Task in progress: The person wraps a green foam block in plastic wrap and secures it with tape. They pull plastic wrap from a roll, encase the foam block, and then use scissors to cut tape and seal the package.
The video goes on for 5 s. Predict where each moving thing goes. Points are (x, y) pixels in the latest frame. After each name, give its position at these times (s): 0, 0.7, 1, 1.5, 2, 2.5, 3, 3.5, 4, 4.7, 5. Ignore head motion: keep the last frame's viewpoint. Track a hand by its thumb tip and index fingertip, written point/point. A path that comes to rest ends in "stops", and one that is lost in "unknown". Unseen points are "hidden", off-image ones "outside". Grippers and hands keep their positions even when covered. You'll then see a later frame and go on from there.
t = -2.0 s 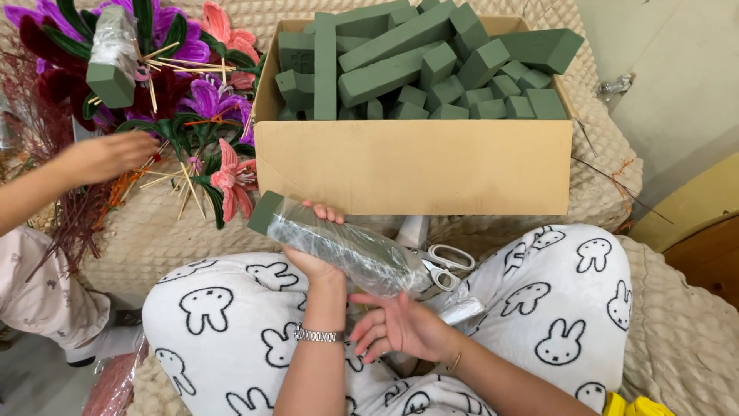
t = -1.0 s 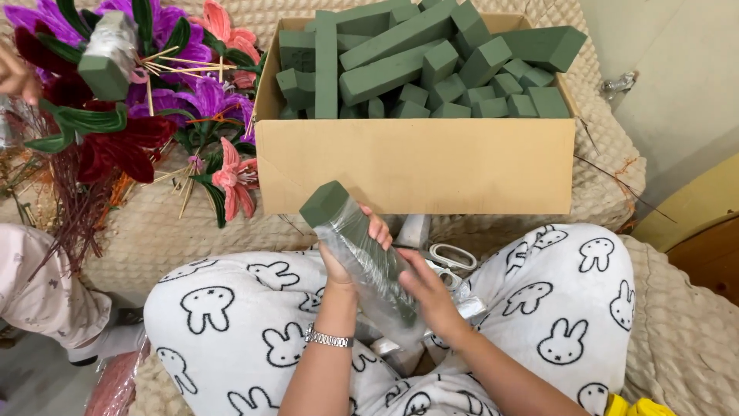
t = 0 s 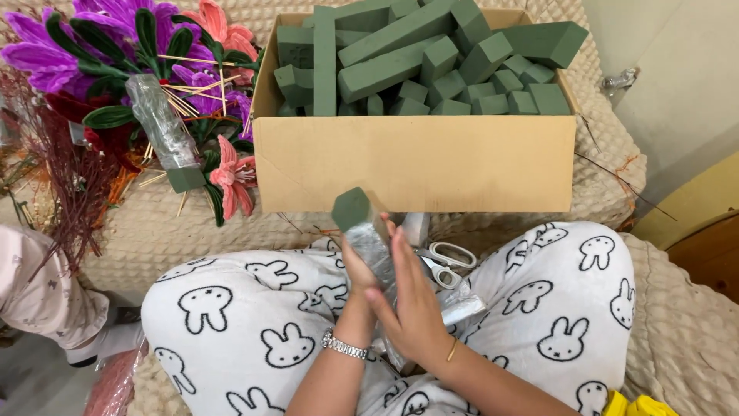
green foam block in plastic wrap: (369, 246) (344, 249) (352, 254) (365, 269) (372, 263) (385, 258) (389, 252) (389, 243) (378, 251) (379, 266) (383, 274)
left hand: (348, 222)/(383, 219) (296, 221)/(324, 208) (309, 222)/(332, 207) (327, 224)/(366, 221) (337, 221)/(382, 219) (356, 219)/(400, 222) (371, 214)/(392, 204) (357, 216)/(399, 229) (349, 223)/(383, 228) (343, 222)/(376, 220) (339, 227)/(382, 229)
right hand: (371, 289)/(397, 236) (373, 305)/(359, 311) (384, 300)/(381, 309) (403, 268)/(385, 275) (406, 266)/(395, 261) (385, 301)/(392, 260) (377, 297)/(398, 250) (388, 286)/(427, 233) (382, 305)/(402, 242) (404, 270)/(387, 289) (401, 279)/(387, 297)

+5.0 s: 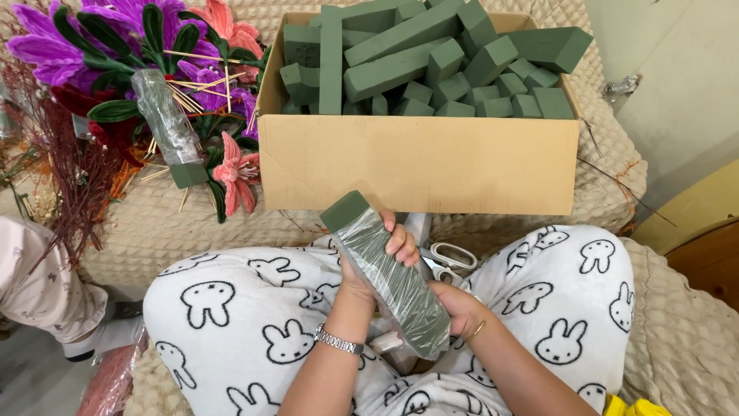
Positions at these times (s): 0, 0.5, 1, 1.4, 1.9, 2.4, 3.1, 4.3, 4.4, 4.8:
green foam block in plastic wrap: (387, 274) (389, 272) (390, 270) (388, 266) (393, 258) (379, 252) (314, 264) (408, 276) (405, 275) (394, 261)
roll of clear yellowish tape: hidden hidden hidden (378, 305) (378, 305) (378, 305) (382, 287) hidden hidden hidden
left hand: (344, 226)/(387, 229) (349, 228)/(392, 230) (354, 220)/(391, 225) (368, 218)/(405, 228) (366, 207)/(397, 217) (339, 208)/(378, 221) (288, 207)/(324, 210) (417, 234)/(423, 255) (411, 237)/(420, 244) (384, 229)/(399, 227)
right hand: (404, 279)/(389, 297) (412, 273)/(400, 265) (413, 279)/(401, 276) (420, 294)/(399, 278) (392, 321)/(398, 245) (389, 314)/(408, 237) (392, 292)/(397, 274) (379, 266)/(372, 257) (385, 262)/(377, 251) (405, 246)/(400, 226)

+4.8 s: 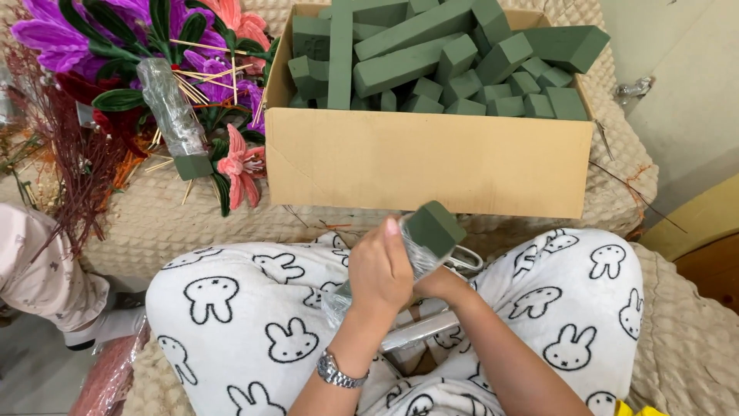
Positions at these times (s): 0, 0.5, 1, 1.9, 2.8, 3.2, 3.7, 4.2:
green foam block in plastic wrap: (402, 259) (392, 260) (405, 262) (401, 261) (337, 261) (351, 260) (357, 262) (392, 257)
roll of clear yellowish tape: hidden hidden hidden hidden (385, 303) (390, 312) (413, 277) (454, 264)
left hand: (393, 226)/(408, 224) (392, 222)/(399, 231) (419, 232)/(417, 226) (426, 230)/(415, 222) (326, 201)/(365, 191) (340, 200)/(364, 209) (348, 199)/(363, 203) (385, 208)/(394, 212)
right hand: (412, 243)/(407, 223) (414, 264)/(461, 189) (432, 241)/(482, 199) (432, 247)/(468, 205) (361, 274)/(366, 273) (362, 293)/(360, 290) (408, 247)/(406, 243) (430, 239)/(446, 242)

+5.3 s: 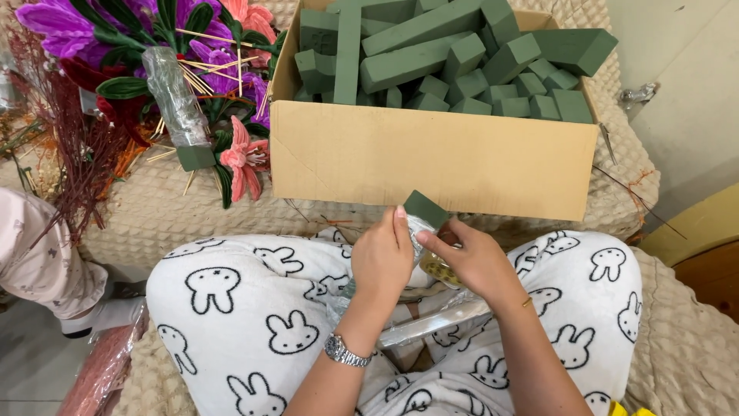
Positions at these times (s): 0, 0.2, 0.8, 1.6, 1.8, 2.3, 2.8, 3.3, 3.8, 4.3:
green foam block in plastic wrap: (393, 257) (399, 261) (391, 255) (385, 264) (384, 264) (391, 264) (388, 269) (390, 267) (397, 273) (390, 275)
roll of clear yellowish tape: (442, 266) (437, 261) hidden hidden (423, 231) (425, 250) (450, 237) (462, 228) (450, 222) (464, 219)
left hand: (402, 212)/(403, 222) (396, 209)/(405, 223) (380, 205)/(387, 211) (360, 199)/(369, 200) (359, 200)/(365, 199) (371, 201)/(378, 202) (368, 202)/(376, 202) (369, 202)/(379, 204) (378, 208)/(388, 207) (395, 205)/(406, 232)
right hand: (413, 232)/(433, 242) (416, 242)/(431, 239) (416, 243)/(397, 230) (409, 248)/(411, 231) (410, 246)/(414, 229) (417, 233)/(426, 214) (432, 241)/(442, 234) (444, 234)/(458, 221) (431, 227)/(444, 216) (437, 234)/(464, 206)

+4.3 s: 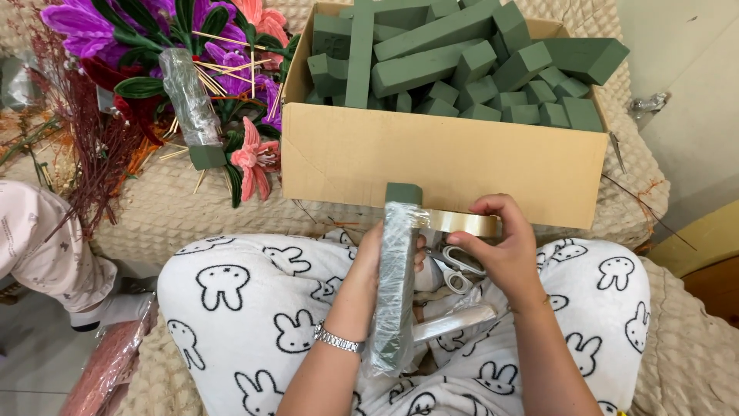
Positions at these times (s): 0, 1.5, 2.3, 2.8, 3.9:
green foam block in plastic wrap: (396, 277) (409, 276) (423, 251) (426, 247) (443, 250)
roll of clear yellowish tape: (471, 224) (423, 213) (415, 206) hidden (375, 244)
left hand: (402, 208)/(413, 236) (387, 210)/(408, 215) (366, 214)/(382, 212) (374, 201)/(396, 193) (405, 223)/(399, 211)
right hand: (444, 238)/(471, 211) (431, 229)/(424, 215) (408, 278)/(414, 215) (411, 268)/(423, 206) (421, 229)/(442, 213)

